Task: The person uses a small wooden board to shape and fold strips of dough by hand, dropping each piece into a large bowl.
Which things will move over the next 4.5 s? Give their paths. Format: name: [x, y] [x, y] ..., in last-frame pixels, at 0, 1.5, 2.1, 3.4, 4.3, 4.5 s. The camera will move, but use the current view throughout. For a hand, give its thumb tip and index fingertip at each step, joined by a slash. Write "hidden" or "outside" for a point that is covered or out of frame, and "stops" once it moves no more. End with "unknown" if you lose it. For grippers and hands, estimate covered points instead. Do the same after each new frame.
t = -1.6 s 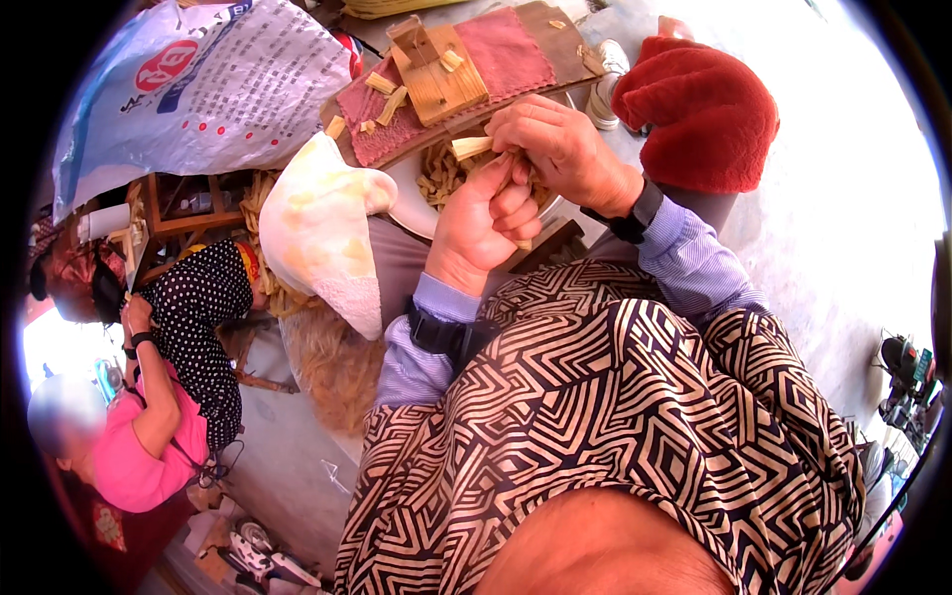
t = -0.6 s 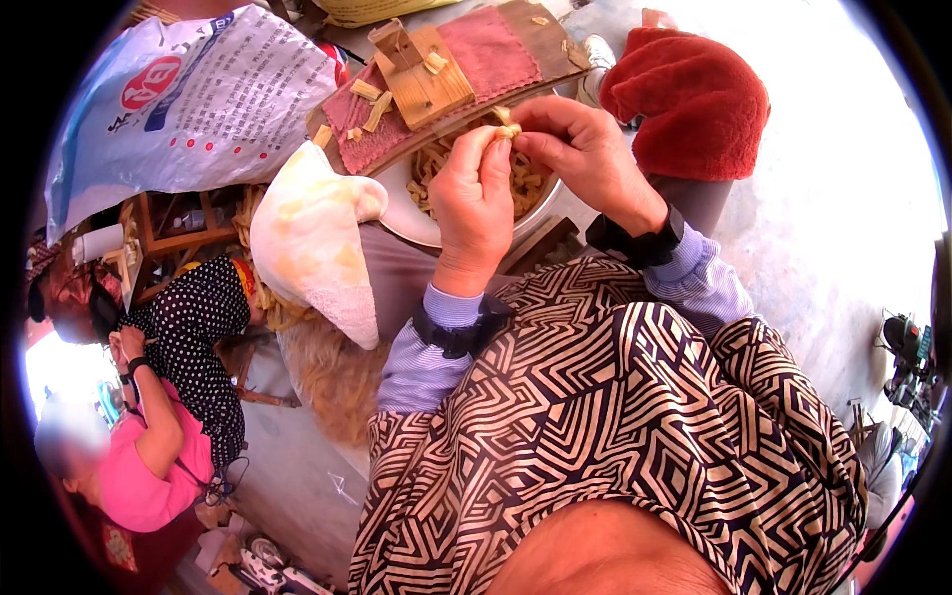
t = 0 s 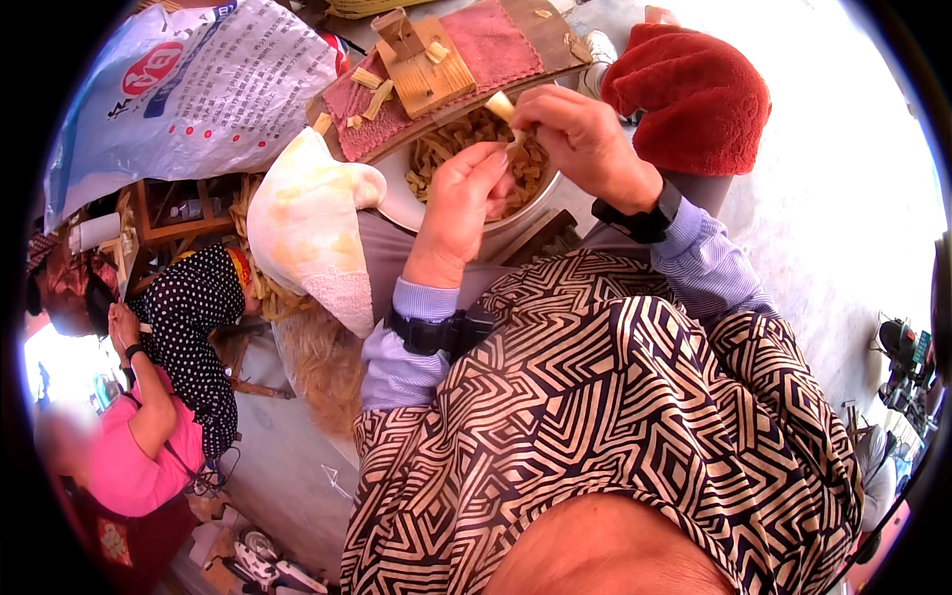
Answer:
long pale yellow dough strip: [512, 126] [442, 84] [463, 164] [482, 148] [495, 129] [482, 129]
left hand: [499, 152]/[512, 151] [411, 89]/[409, 88] [440, 95]/[453, 104] [470, 160]/[471, 146] [490, 143]/[505, 149] [482, 131]/[492, 148]
right hand: [538, 127]/[519, 117] [474, 70]/[472, 71] [452, 153]/[453, 173] [483, 154]/[483, 169] [503, 123]/[498, 118] [495, 136]/[490, 131]

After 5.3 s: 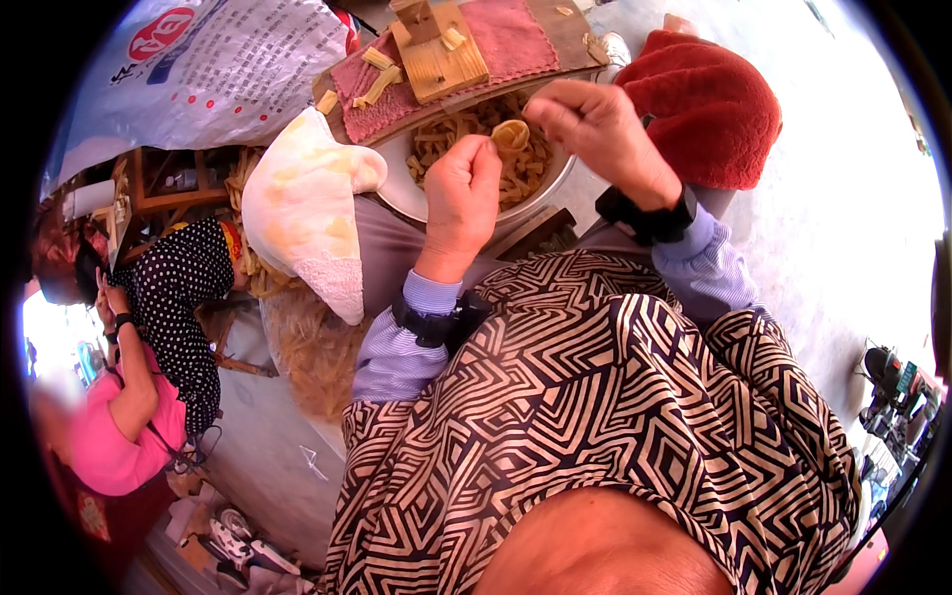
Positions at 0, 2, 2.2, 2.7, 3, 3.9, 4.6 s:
long pale yellow dough strip: [510, 135] [521, 143] [514, 146] [518, 121] [526, 127] [495, 93] [511, 86]
left hand: [491, 146]/[496, 157] [505, 126]/[514, 127] [495, 132]/[506, 133] [502, 121]/[509, 124] [501, 134]/[507, 133] [485, 100]/[483, 91] [518, 102]/[513, 112]
right hand: [533, 106]/[532, 109] [538, 132]/[527, 146] [528, 138]/[516, 146] [520, 128]/[514, 121] [554, 119]/[546, 115] [514, 91]/[504, 88] [534, 95]/[521, 71]

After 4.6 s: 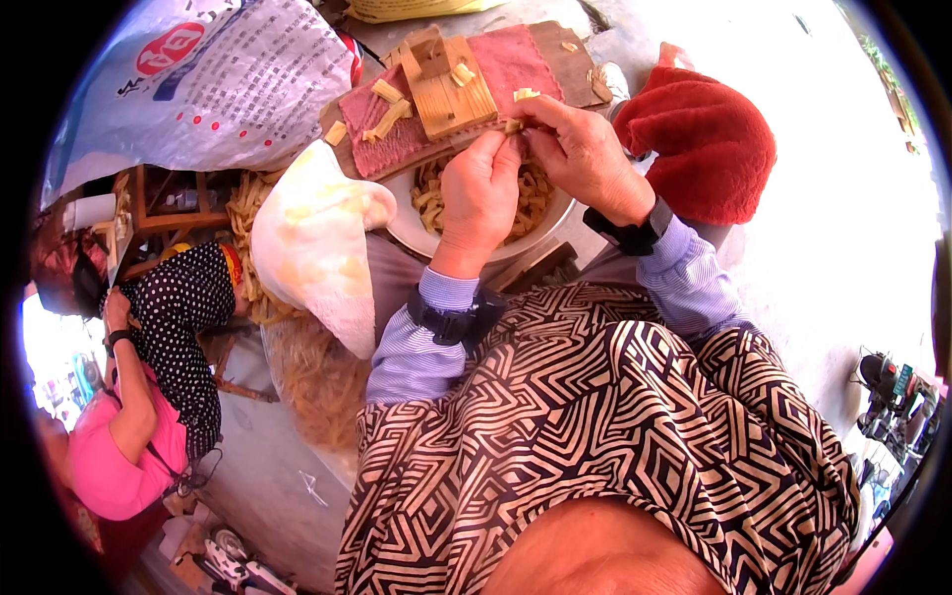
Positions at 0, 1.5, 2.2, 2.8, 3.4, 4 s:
long pale yellow dough strip: [513, 125] [467, 99] [461, 126] [517, 103] [524, 156] [522, 151]
left hand: [520, 140]/[515, 149] [447, 105]/[449, 104] [439, 117]/[438, 123] [510, 115]/[528, 120] [519, 169]/[522, 142] [525, 159]/[511, 167]
right hand: [535, 133]/[523, 110] [498, 89]/[494, 87] [495, 113]/[492, 105] [491, 77]/[484, 87] [525, 154]/[500, 153] [534, 163]/[529, 153]

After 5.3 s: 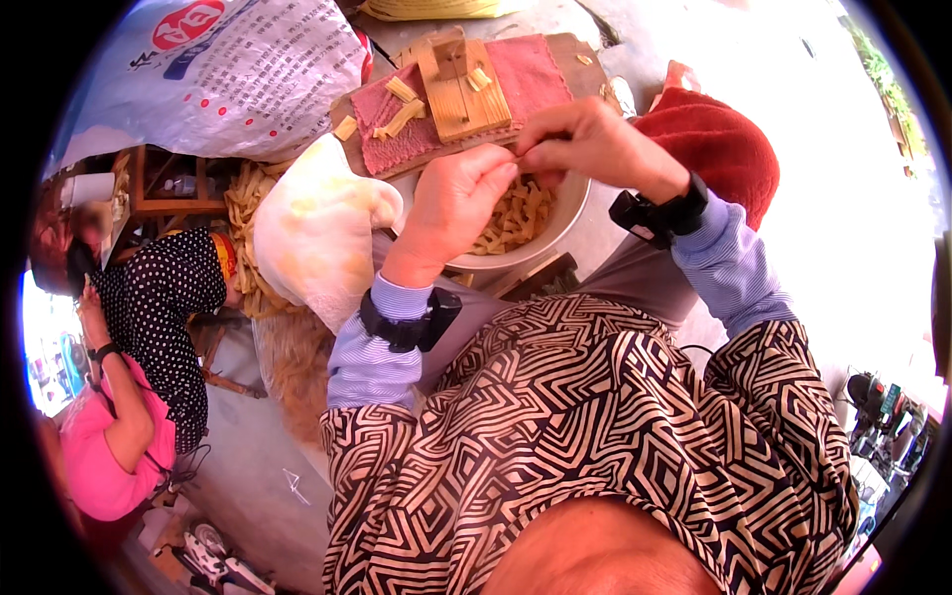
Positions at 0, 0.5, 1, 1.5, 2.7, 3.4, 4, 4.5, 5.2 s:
long pale yellow dough strip: [518, 158] [469, 101] [480, 136] [496, 108] [498, 164] [479, 106] [494, 156] [531, 97] [538, 137]
left hand: [515, 168]/[515, 164] [440, 110]/[437, 115] [456, 131]/[448, 143] [495, 132]/[510, 127] [488, 193]/[488, 199] [452, 113]/[449, 117] [481, 132]/[494, 140] [538, 132]/[549, 124] [533, 147]/[525, 137]
right hand: [534, 151]/[517, 144] [503, 91]/[497, 88] [479, 98]/[479, 95] [494, 110]/[493, 114] [530, 154]/[525, 121] [506, 96]/[503, 99] [482, 110]/[486, 108] [528, 98]/[519, 96] [525, 151]/[518, 140]

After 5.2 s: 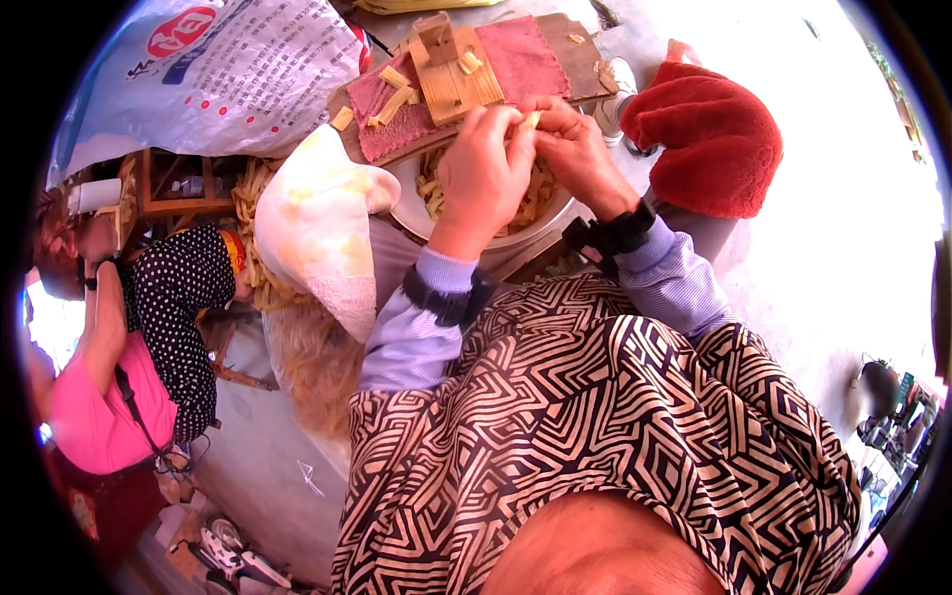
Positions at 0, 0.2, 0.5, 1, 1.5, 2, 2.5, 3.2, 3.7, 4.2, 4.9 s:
long pale yellow dough strip: [531, 120] [518, 124] [498, 136] [469, 88] [463, 115] [501, 112] [503, 131] [513, 141] [508, 140] [498, 113] [469, 92]
left hand: [526, 131]/[518, 121] [509, 127]/[513, 139] [486, 169]/[481, 173] [443, 96]/[442, 99] [434, 111]/[429, 112] [469, 104]/[488, 112] [495, 149]/[504, 144] [524, 149]/[518, 128] [485, 160]/[485, 147] [472, 128]/[474, 117] [441, 100]/[444, 104]
right hand: [519, 136]/[512, 125] [529, 122]/[530, 111] [557, 91]/[544, 78] [498, 77]/[489, 83] [495, 97]/[492, 85] [495, 93]/[472, 114] [510, 124]/[520, 124] [525, 144]/[517, 135] [554, 89]/[540, 70] [522, 116]/[527, 127] [496, 77]/[487, 82]

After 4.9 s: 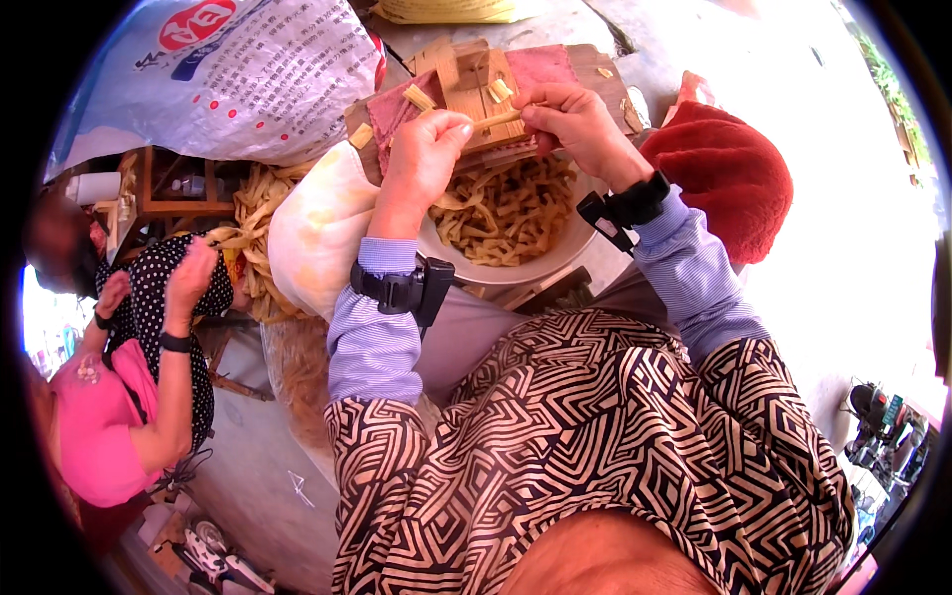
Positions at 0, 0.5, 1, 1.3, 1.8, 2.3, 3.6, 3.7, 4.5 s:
long pale yellow dough strip: [495, 119] [474, 133] [610, 184] [543, 144] [536, 174] [523, 186] [480, 136] [492, 141] [546, 137]
left hand: [466, 124]/[467, 129] [443, 129]/[442, 134] [536, 135]/[551, 149] [548, 176]/[556, 165] [540, 190]/[546, 162] [514, 211]/[520, 222] [465, 131]/[468, 142] [475, 133]/[479, 146] [550, 163]/[557, 153]
right hand: [523, 107]/[514, 110] [514, 118]/[509, 107] [651, 235]/[593, 242] [552, 156]/[554, 155] [533, 166]/[513, 169] [549, 166]/[540, 148] [511, 123]/[512, 114] [505, 122]/[508, 114] [548, 140]/[555, 137]

